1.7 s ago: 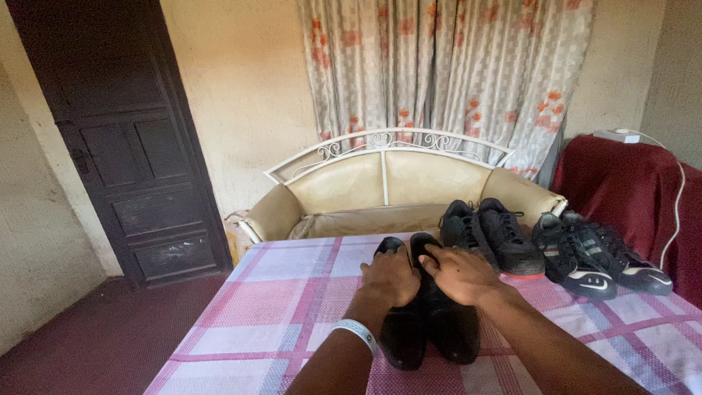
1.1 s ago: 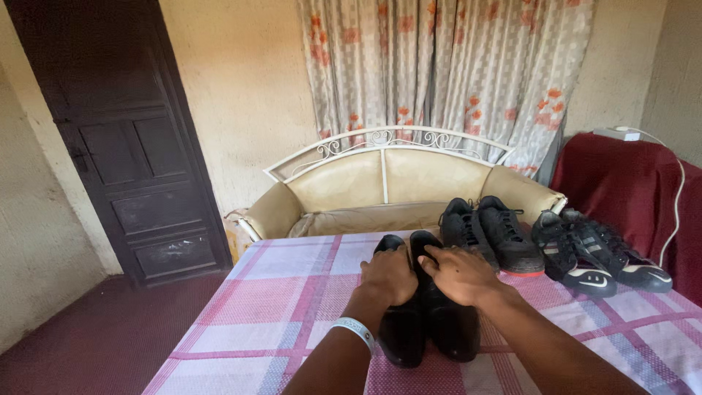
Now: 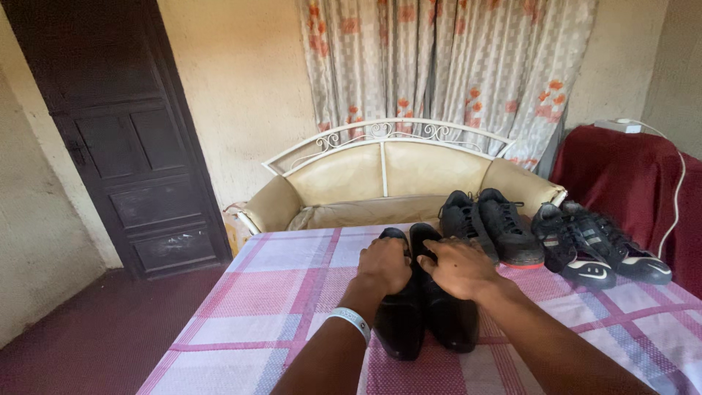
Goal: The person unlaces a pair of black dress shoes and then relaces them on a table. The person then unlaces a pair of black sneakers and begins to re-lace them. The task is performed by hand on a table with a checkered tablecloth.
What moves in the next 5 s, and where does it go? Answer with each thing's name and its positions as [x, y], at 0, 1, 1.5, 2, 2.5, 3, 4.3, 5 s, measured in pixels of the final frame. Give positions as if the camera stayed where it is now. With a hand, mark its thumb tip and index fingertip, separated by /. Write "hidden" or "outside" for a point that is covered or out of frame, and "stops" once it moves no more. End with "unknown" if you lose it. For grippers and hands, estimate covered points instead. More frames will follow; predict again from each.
black leather dress shoe: [397, 300] [394, 301] [393, 304] [388, 313] [383, 316] [385, 318] [406, 314] [406, 314]
black leather dress shoe: [445, 297] [445, 297] [445, 297] [445, 297] [445, 297] [445, 297] [489, 305] [490, 313]
left hand: [407, 264]/[402, 257] [397, 263]/[398, 255] [392, 267]/[394, 261] [383, 272]/[391, 262] [370, 282]/[368, 273] [374, 277]/[371, 267] [471, 286]/[460, 249] [425, 266]/[423, 247]
right hand: [421, 260]/[429, 242] [411, 260]/[407, 250] [410, 267]/[401, 252] [402, 282]/[398, 264] [385, 293]/[382, 275] [390, 287]/[387, 275] [481, 257]/[471, 247] [442, 257]/[430, 230]

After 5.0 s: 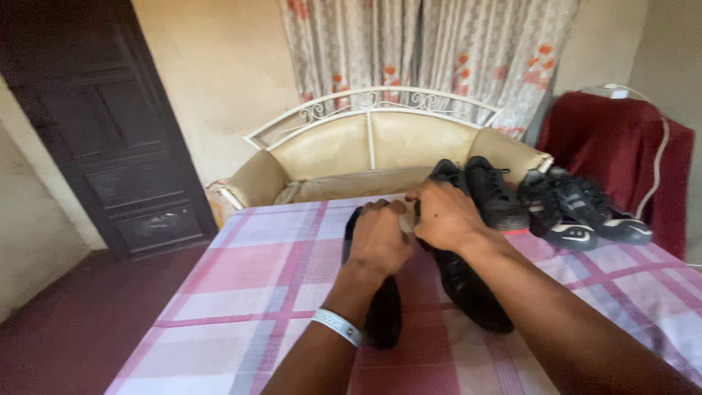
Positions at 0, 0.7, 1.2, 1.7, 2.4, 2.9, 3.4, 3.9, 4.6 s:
black leather dress shoe: [378, 287] [360, 282] stops
black leather dress shoe: [464, 273] [456, 253] stops
thin black shoelace: [363, 250] [364, 251] [367, 246] [367, 239] [371, 231] [371, 228] [374, 232] [387, 231] [365, 236]
left hand: [405, 232]/[403, 213] [352, 254]/[351, 246] [357, 246]/[354, 238] [358, 238]/[360, 238] [368, 236]/[364, 236] [366, 221]/[360, 221] [365, 221]/[367, 221] [366, 246]/[361, 239] [356, 235]/[359, 218]
right hand: [421, 222]/[410, 197] [375, 251]/[363, 237] [380, 246]/[373, 241] [373, 238]/[370, 232] [382, 230]/[372, 220] [373, 234]/[372, 231] [383, 232]/[381, 232] [419, 204]/[412, 196] [372, 246]/[366, 226]

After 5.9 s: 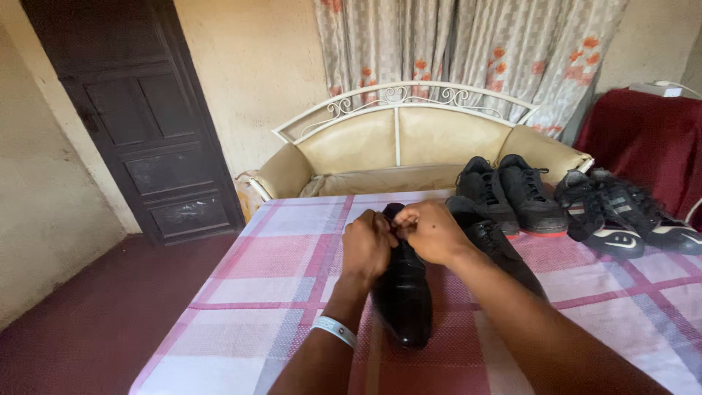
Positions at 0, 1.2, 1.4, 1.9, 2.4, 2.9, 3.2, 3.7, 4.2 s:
thin black shoelace: [394, 232] [396, 252] [396, 247] [395, 245] [391, 240] [393, 244] [386, 225] [373, 226] [371, 233]
left hand: [378, 215]/[384, 231] [368, 240]/[361, 216] [384, 249]/[394, 230] [390, 246]/[396, 226] [391, 246]/[391, 240] [388, 245]/[382, 242] [387, 232]/[381, 243] [379, 235]/[374, 247] [353, 224]/[382, 247]
right hand: [409, 229]/[395, 224] [403, 248]/[406, 245] [405, 250]/[403, 242] [407, 243]/[406, 239] [400, 231]/[392, 229] [404, 242]/[400, 238] [392, 228]/[383, 211] [391, 223]/[371, 217] [392, 232]/[387, 230]

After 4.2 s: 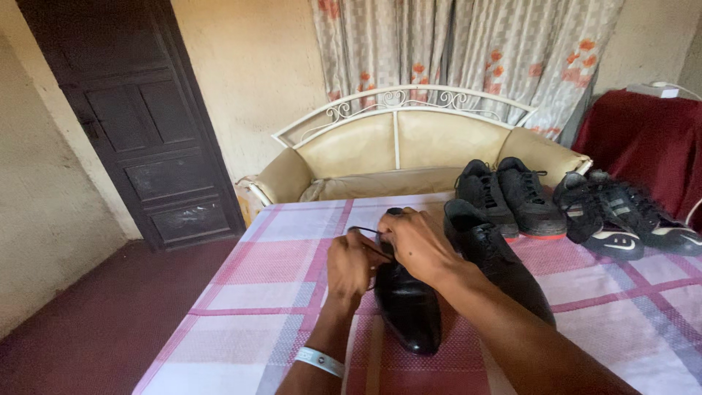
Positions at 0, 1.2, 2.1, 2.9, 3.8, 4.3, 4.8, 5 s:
thin black shoelace: [370, 236] [389, 263] [389, 253] [398, 236] [409, 230] [420, 242] [408, 261] [407, 257]
left hand: [351, 227]/[380, 250] [388, 265]/[385, 230] [389, 254]/[382, 242] [385, 223]/[384, 225] [393, 253]/[388, 246] [395, 253]/[389, 254] [405, 266]/[396, 261] [404, 253]/[397, 246]
right hand: [391, 234]/[386, 232] [401, 266]/[406, 259] [403, 261]/[398, 253] [406, 252]/[400, 240] [430, 221]/[421, 219] [447, 218]/[438, 218] [415, 268]/[422, 246] [414, 265]/[425, 253]

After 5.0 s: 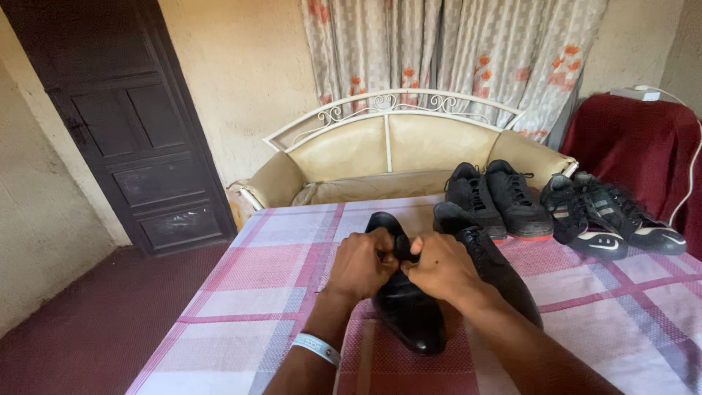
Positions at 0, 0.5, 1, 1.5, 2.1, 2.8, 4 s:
thin black shoelace: [397, 260] [395, 246] [389, 247] [380, 247] [384, 248] [375, 252] [401, 260]
left hand: [394, 257]/[387, 250] [386, 241]/[386, 235] [388, 238]/[376, 235] [370, 226]/[372, 233] [374, 231]/[367, 236] [362, 217]/[366, 234] [394, 259]/[382, 253]

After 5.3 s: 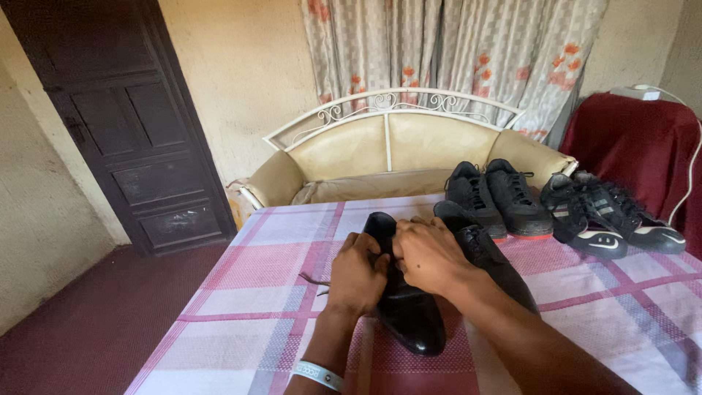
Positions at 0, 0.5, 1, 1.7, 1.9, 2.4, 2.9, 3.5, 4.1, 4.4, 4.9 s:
thin black shoelace: [392, 258] [397, 242] [403, 247] [413, 231] [417, 225] [404, 263] [415, 258] [399, 229] [406, 199] [408, 177] [389, 185]
left hand: [384, 259]/[375, 249] [386, 263]/[378, 256] [386, 261]/[380, 255] [391, 267]/[381, 259] [390, 266]/[382, 260] [392, 279]/[391, 273] [397, 258]/[389, 249] [398, 234]/[393, 230] [406, 270]/[404, 264] [400, 259]/[403, 260] [417, 251]/[410, 246]
right hand: [405, 264]/[406, 259] [403, 245]/[402, 241] [410, 254]/[392, 242] [423, 214]/[430, 232] [441, 210]/[440, 224] [406, 279]/[426, 260] [421, 267]/[430, 272] [411, 253]/[410, 247] [423, 175]/[416, 173] [427, 132]/[423, 132] [402, 157]/[395, 156]

